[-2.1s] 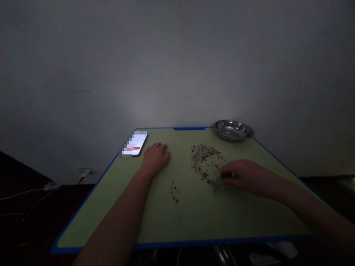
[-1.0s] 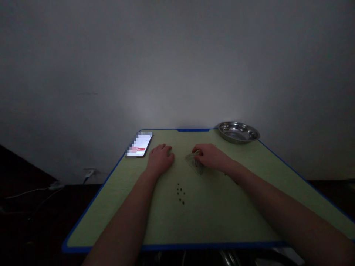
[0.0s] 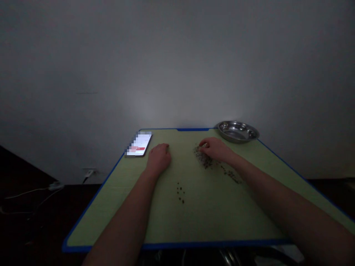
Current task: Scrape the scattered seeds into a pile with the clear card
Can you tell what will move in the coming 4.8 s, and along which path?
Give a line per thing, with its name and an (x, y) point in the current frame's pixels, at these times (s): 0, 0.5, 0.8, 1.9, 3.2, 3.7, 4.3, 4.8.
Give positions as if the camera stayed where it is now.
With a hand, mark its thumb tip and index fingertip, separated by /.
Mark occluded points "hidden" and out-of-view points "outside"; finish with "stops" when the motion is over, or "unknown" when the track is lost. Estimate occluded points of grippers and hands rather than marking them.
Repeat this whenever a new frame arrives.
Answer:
clear plastic card: (202, 155) (243, 177) (231, 178) (174, 185) (202, 199) (206, 225) (211, 226) (208, 208)
right hand: (200, 149)/(198, 147) (242, 165)/(241, 167) (232, 172)/(232, 173) (184, 183)/(178, 187) (205, 192)/(199, 192) (204, 216)/(199, 216) (211, 218)/(207, 220) (214, 205)/(211, 209)

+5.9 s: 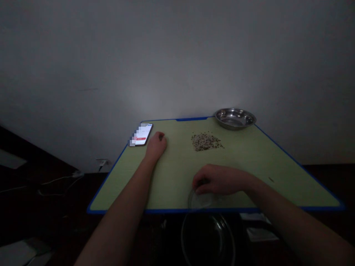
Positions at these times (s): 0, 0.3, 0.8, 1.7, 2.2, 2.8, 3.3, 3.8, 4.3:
clear plastic card: (201, 201) (205, 201) hidden hidden hidden (239, 192) (199, 150) (193, 145) (195, 122)
deep metal pot: (208, 240) (208, 240) (208, 240) (203, 240) (203, 239) (203, 230) hidden hidden hidden
left hand: (163, 139)/(164, 136) (158, 141)/(161, 140) (178, 242)/(179, 241) unknown
right hand: (197, 194)/(195, 196) (207, 197)/(203, 198) (253, 249)/(247, 247) (231, 239)/(225, 231) (230, 237)/(225, 233) (249, 192)/(245, 193) (203, 151)/(201, 153) (196, 141)/(194, 143) (199, 120)/(198, 122)

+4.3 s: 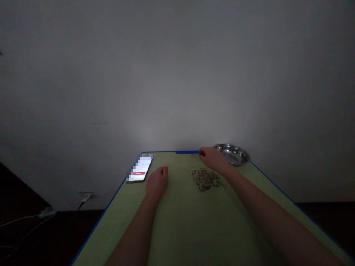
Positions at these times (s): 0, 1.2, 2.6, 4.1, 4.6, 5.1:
clear plastic card: (197, 157) (187, 180) (200, 169) hidden (197, 161) (191, 164)
right hand: (201, 156)/(199, 156) (191, 178)/(189, 178) (203, 164)/(200, 165) unknown

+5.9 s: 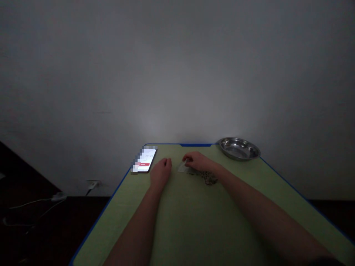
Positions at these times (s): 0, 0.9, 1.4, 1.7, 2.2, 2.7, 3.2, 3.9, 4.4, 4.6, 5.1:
clear plastic card: (185, 168) (181, 187) (183, 190) (183, 175) (192, 174) (211, 179) (209, 188) (205, 187) stops
pile of seeds: (207, 177) (214, 169) (214, 169) (213, 170) (211, 171) (209, 172) (212, 172) stops
right hand: (186, 165)/(182, 162) (185, 182)/(178, 182) (186, 186)/(180, 185) (188, 174)/(185, 172) (196, 175)/(195, 172) (217, 179)/(215, 179) (217, 188)/(212, 186) (212, 185)/(208, 184) (211, 188)/(207, 186) (211, 190)/(207, 188) (211, 187)/(207, 185)

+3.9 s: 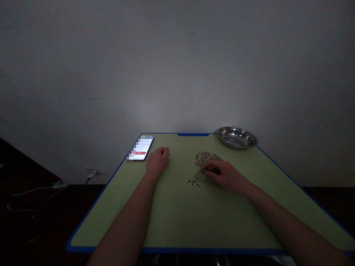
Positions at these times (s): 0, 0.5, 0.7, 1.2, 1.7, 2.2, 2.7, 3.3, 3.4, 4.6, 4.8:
clear plastic card: (200, 174) (200, 177) (200, 179) (199, 177) (199, 178) (200, 176) (188, 179) (197, 208) (199, 212) (204, 235) (203, 223)
right hand: (207, 173)/(204, 172) (207, 175)/(203, 174) (206, 177)/(203, 175) (206, 175)/(203, 173) (206, 175)/(202, 174) (206, 173)/(202, 171) (189, 174)/(186, 173) (196, 200)/(192, 198) (198, 203)/(193, 202) (205, 226)/(201, 226) (208, 217)/(207, 218)

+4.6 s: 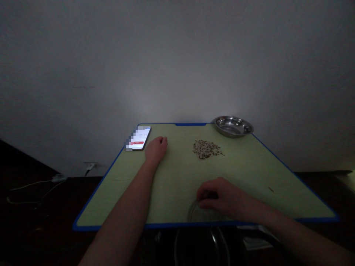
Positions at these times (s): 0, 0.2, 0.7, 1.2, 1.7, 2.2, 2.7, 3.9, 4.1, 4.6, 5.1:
clear plastic card: (201, 213) (200, 203) (189, 172) (196, 148) (194, 141) (198, 145) (204, 130) (216, 149) (217, 153) (215, 156) (219, 147)
right hand: (201, 206)/(198, 205) (204, 198)/(203, 198) (196, 169)/(191, 167) (197, 143)/(195, 141) (192, 131)/(190, 133) (198, 138)/(196, 139) (207, 125)/(203, 129) (225, 149)/(221, 151) (227, 156)/(224, 158) (227, 158)/(222, 161) (224, 150)/(218, 147)

